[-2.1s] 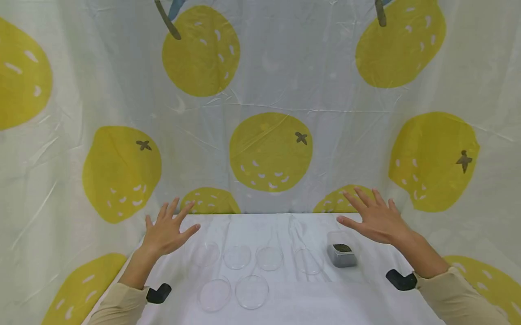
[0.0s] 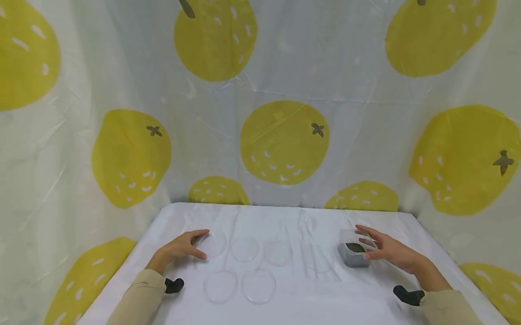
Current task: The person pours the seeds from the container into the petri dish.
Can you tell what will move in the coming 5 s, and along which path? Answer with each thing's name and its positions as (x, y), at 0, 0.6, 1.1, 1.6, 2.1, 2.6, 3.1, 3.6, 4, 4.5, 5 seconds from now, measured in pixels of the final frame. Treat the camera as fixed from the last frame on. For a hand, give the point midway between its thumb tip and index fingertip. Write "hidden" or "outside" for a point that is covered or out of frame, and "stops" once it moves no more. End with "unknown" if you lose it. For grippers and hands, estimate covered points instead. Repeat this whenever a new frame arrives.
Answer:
clear plastic seed container: (355, 249) (355, 248) (353, 239) (331, 223) (304, 215) (283, 214) (265, 214) (247, 214) (234, 216) (228, 220) (224, 223)
right hand: (367, 241) (368, 242) (364, 233) (341, 217) (313, 208) (290, 207) (271, 208) (250, 209) (238, 213) (233, 219) (228, 221)

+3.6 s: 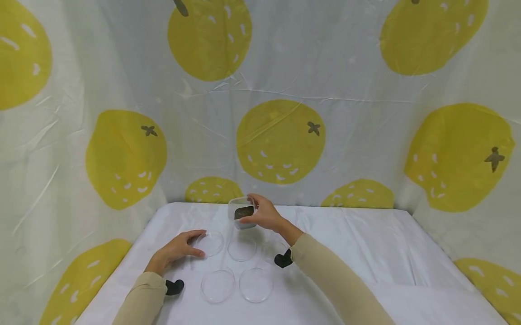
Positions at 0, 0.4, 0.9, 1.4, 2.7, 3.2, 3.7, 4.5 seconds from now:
clear plastic seed container: (243, 213) (230, 215) (224, 220) (221, 223) (216, 226) stops
right hand: (247, 208) (235, 212) (229, 219) (224, 221) (218, 227) stops

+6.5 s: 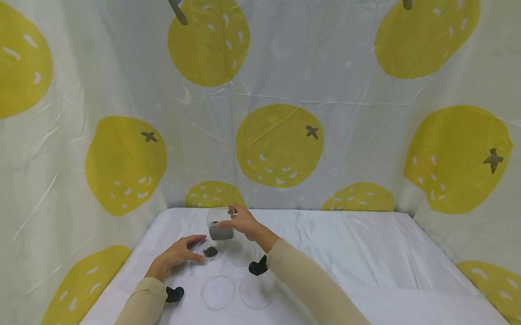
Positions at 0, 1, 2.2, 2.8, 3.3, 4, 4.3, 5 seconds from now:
clear plastic seed container: (221, 225) (242, 213) (294, 210) (324, 217) (344, 224) (366, 241) (371, 248) (371, 250)
right hand: (226, 216) (250, 204) (303, 202) (336, 209) (357, 217) (379, 233) (384, 241) (384, 241)

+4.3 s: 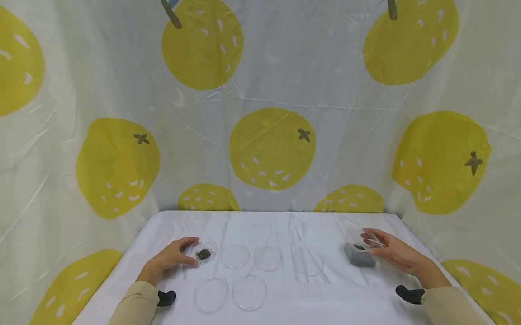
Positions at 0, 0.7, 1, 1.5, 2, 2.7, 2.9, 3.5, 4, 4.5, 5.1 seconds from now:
right hand: (374, 241) (374, 241) (375, 236) (372, 224) (354, 216) (321, 213) (311, 213) (285, 220) (271, 226) (256, 233) (245, 238)

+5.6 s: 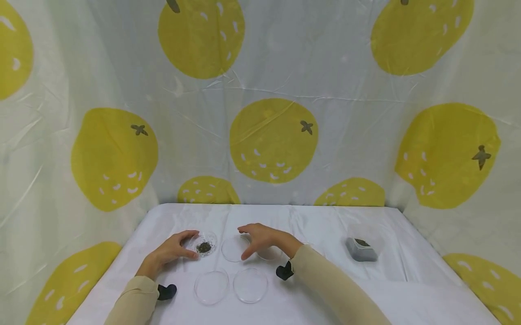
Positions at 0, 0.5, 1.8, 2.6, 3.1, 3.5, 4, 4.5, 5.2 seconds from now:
clear petri dish lid: (235, 249) (235, 248) (225, 239) (212, 233) (206, 238) (204, 241) stops
right hand: (244, 245) (245, 249) (232, 237) (219, 234) (215, 238) (212, 243) (209, 244) stops

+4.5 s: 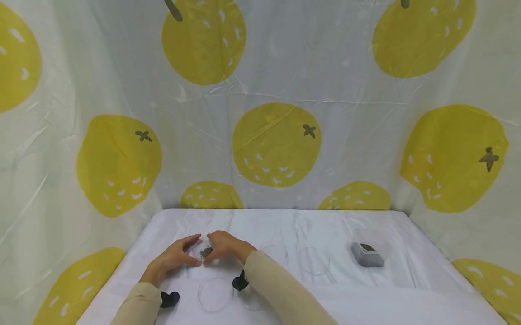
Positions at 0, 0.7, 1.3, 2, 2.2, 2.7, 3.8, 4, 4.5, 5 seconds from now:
left hand: (205, 251) (204, 248) (200, 237) (208, 227) (214, 226) (232, 232) (266, 245) (270, 248) (272, 253) (273, 257)
right hand: (210, 250) (210, 248) (222, 231) (240, 218) (248, 215) (262, 218) (302, 221) (309, 221) (332, 222) (355, 222)

